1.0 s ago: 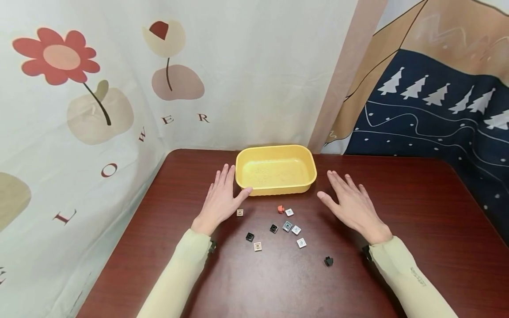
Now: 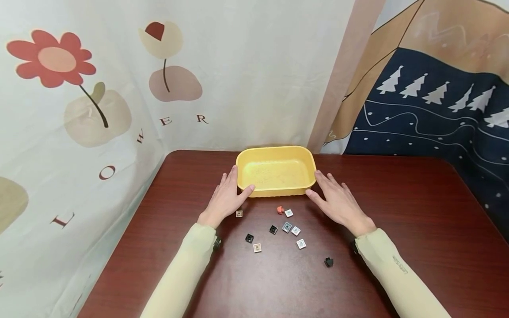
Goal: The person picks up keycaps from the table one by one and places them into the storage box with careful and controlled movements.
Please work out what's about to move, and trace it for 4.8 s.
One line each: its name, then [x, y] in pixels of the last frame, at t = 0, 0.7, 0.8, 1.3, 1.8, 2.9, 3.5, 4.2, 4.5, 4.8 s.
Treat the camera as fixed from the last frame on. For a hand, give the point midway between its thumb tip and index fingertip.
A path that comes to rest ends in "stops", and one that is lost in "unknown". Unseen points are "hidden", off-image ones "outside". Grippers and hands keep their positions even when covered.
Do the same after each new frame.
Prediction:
black keycap: [328, 262] [328, 262] [328, 262] [328, 262] [328, 262] [326, 232] [317, 195] [309, 178] [303, 176] [298, 177]

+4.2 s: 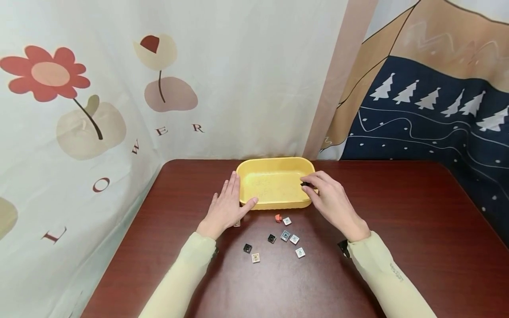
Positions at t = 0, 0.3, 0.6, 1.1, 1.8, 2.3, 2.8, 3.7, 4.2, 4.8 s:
black keycap: [305, 185] [300, 183] [295, 184] [294, 185] [289, 199] stops
right hand: [295, 186] [289, 184] [285, 185] [282, 185] [284, 185] [291, 201] [290, 224] [286, 258] [289, 260] [295, 258]

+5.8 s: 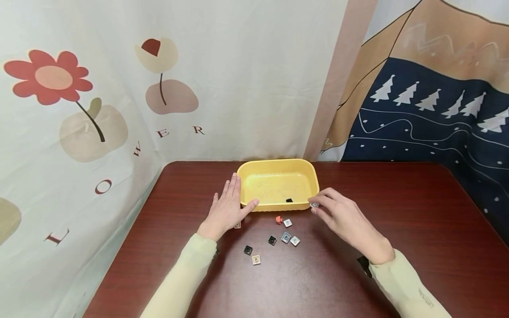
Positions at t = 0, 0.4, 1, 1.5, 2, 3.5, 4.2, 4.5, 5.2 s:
white keycap: [314, 206] [309, 191] [299, 183] [294, 184] [292, 184] [288, 188] stops
right hand: [305, 207] [299, 194] [289, 185] [283, 185] [281, 186] [286, 193] [282, 223] [281, 232] [281, 242]

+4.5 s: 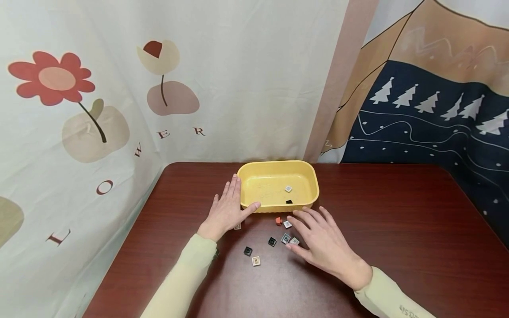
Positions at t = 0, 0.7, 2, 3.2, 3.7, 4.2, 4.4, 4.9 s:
white keycap: [294, 241] [294, 241] [296, 239] [301, 213] [299, 197] [296, 187] [294, 185] [291, 188]
right hand: [281, 233] [281, 242] [291, 242] [292, 215] [290, 198] [286, 188] [285, 187] [282, 191]

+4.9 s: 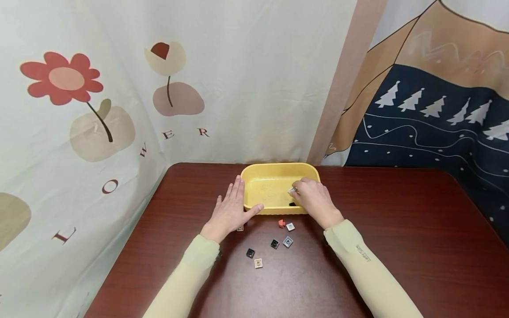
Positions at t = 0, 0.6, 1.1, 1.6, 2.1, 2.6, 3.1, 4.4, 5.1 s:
right hand: [286, 193] [286, 188] [299, 181] [304, 189] unknown

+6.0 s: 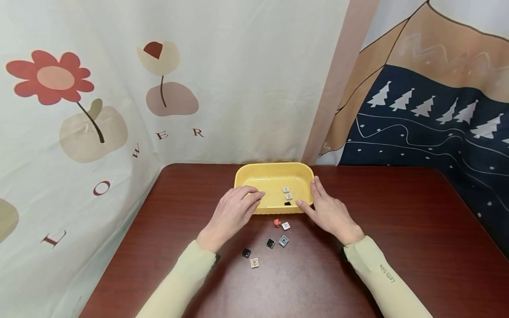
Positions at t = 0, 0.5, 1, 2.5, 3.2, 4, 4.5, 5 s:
beige keycap: [261, 195] [267, 193] [272, 191] hidden [271, 198] stops
left hand: [255, 198] [263, 193] [268, 192] [267, 188] [262, 201] [256, 231] [252, 254] [244, 260]

